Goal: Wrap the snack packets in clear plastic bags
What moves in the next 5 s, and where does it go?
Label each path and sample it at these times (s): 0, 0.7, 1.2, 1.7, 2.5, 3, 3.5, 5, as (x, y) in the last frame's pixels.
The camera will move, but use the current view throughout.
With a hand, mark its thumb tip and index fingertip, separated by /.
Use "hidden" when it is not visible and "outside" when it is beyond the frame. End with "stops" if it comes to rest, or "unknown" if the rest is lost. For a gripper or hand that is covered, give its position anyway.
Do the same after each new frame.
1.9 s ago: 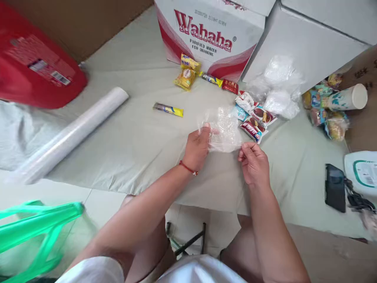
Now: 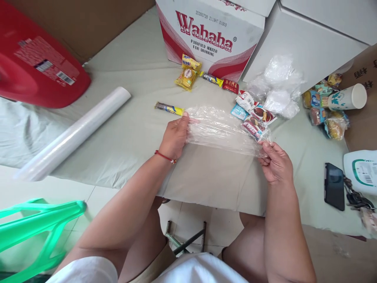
clear plastic sheet: (224, 131) (231, 149) (221, 153) (225, 148) (213, 150) (222, 153) (236, 161) (215, 153)
left hand: (192, 109)/(198, 126) (222, 143)/(227, 146) (214, 135)/(218, 153) (204, 130)/(203, 135) (171, 123)/(166, 110) (189, 120)/(194, 119) (220, 159)/(222, 165) (203, 134)/(207, 126)
right hand: (262, 143)/(260, 144) (237, 140)/(240, 125) (226, 140)/(223, 139) (219, 161)/(212, 157) (204, 185)/(199, 184) (196, 184)/(195, 186) (198, 173)/(191, 169) (220, 177)/(213, 180)

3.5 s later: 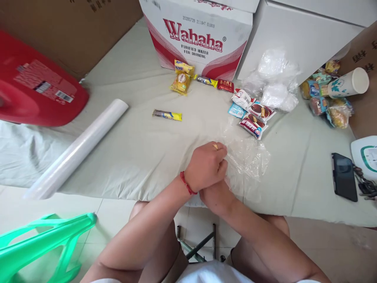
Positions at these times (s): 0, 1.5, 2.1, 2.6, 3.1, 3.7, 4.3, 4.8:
clear plastic sheet: (239, 161) (218, 155) (227, 163) (225, 164) (214, 167) (205, 164) (196, 160) (196, 160)
light blue snack packet: (237, 111) (237, 111) (237, 111) (237, 111) (237, 111) (237, 111) (237, 111) (228, 112)
red and white snack packet: (242, 98) (242, 98) (242, 98) (242, 98) (242, 98) (242, 98) (235, 83) (233, 83)
left hand: (221, 161)/(224, 167) (202, 136)/(206, 128) (191, 139)/(203, 126) (204, 132)/(208, 131) (207, 141)/(208, 140) (194, 138)/(194, 128) (195, 136)/(197, 126) (196, 139)/(198, 128)
right hand: (201, 176)/(194, 173) (224, 179)/(217, 182) (195, 178)/(189, 174) (176, 189)/(174, 178) (230, 147)/(232, 133) (241, 143)/(239, 138) (241, 90)/(241, 95) (228, 117)/(232, 104)

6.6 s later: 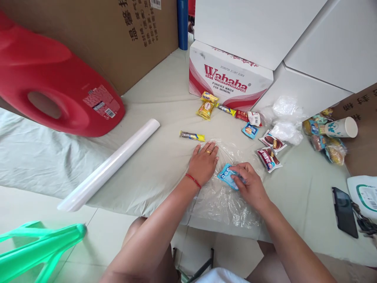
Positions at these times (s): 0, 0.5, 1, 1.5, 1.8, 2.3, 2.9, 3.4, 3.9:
clear plastic sheet: (227, 190) (227, 190) (227, 190) (227, 190) (227, 190) (227, 190) (235, 185) (227, 190) (220, 191)
light blue snack packet: (230, 176) (225, 174) (225, 174) (225, 174) (225, 174) (225, 174) (223, 166) (223, 165) (217, 169)
red and white snack packet: (254, 119) (254, 119) (253, 116) (249, 159) (235, 169) (230, 177) (232, 175) (226, 171) (224, 171)
left hand: (217, 157)/(219, 148) (215, 156)/(218, 148) (216, 156)/(219, 149) (213, 157)/(216, 148) (213, 155)/(216, 149) (216, 153)/(220, 151) (233, 190)/(234, 186) (227, 182)/(230, 185) (203, 169)/(212, 146)
right hand: (234, 175)/(229, 169) (235, 154)/(231, 153) (248, 118)/(254, 115) (250, 159)/(246, 154) (232, 180)/(234, 158) (240, 151)/(239, 141) (233, 150)/(233, 152) (235, 182)/(221, 173) (229, 182)/(217, 177)

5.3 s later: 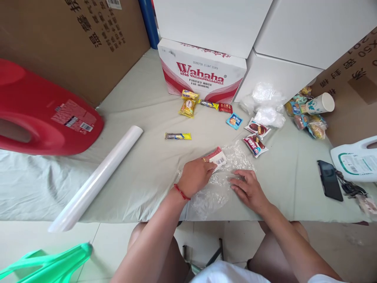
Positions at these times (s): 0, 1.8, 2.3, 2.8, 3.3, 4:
clear plastic sheet: (221, 177) (200, 159) (211, 162) (224, 164) (222, 166) (219, 156)
light blue snack packet: hidden (199, 159) hidden hidden hidden (219, 156)
red and white snack packet: (217, 160) (209, 161) (210, 163) (216, 163) (218, 166) hidden
left hand: (211, 168)/(215, 171) (197, 164)/(190, 180) (199, 156)/(199, 147) (212, 160)/(214, 159) (217, 165)/(206, 158) (226, 172)/(227, 158)
right hand: (235, 187)/(229, 182) (214, 153)/(211, 157) (213, 155)/(211, 158) (226, 144)/(227, 148) (232, 162)/(233, 164) (222, 158)/(219, 156)

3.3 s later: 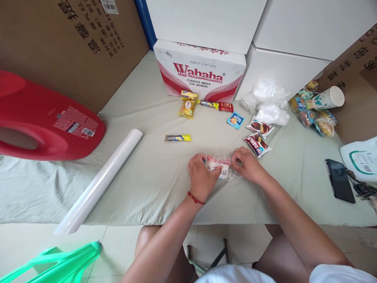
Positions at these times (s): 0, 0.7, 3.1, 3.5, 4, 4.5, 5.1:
clear plastic sheet: (223, 167) (220, 157) (315, 125) stops
light blue snack packet: hidden (220, 157) (315, 125) stops
clear plastic sheet: hidden hidden (271, 114) (265, 113) (235, 151) (234, 168) (233, 159)
left hand: (217, 167)/(206, 159) (226, 173)/(227, 160) (200, 158)/(197, 157) (203, 155)/(202, 151) (236, 163)/(232, 159) unknown
right hand: (233, 163)/(234, 164) (222, 159)/(219, 158) (279, 121)/(277, 122) (271, 112)/(274, 112) (239, 153)/(243, 158) (241, 159)/(239, 162) (241, 158)/(241, 162)

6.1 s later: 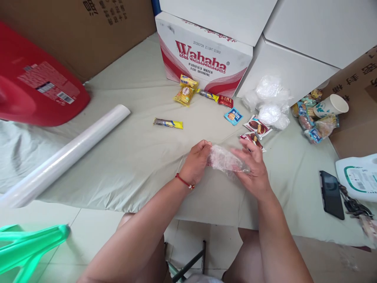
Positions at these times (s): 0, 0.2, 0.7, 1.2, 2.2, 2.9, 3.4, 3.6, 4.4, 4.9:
clear plastic sheet: (226, 160) (230, 163) (229, 147) (233, 153) (217, 147) (225, 152) (211, 155) (212, 155) (226, 166) (210, 167)
left hand: (216, 141)/(209, 151) (215, 137)/(214, 147) (214, 145)/(209, 149) (218, 148)/(208, 140) (184, 127)/(192, 126) (185, 124)/(192, 125) (176, 120)/(184, 127) (184, 121)/(191, 128) (202, 131)/(206, 139) (177, 125)/(183, 134)
right hand: (231, 164)/(232, 153) (236, 158)/(231, 159) (244, 151)/(244, 156) (242, 151)/(241, 152) (260, 149)/(255, 152) (261, 149)/(259, 152) (222, 172)/(226, 158) (225, 166)/(224, 167) (258, 150)/(254, 143) (248, 157)/(248, 160)

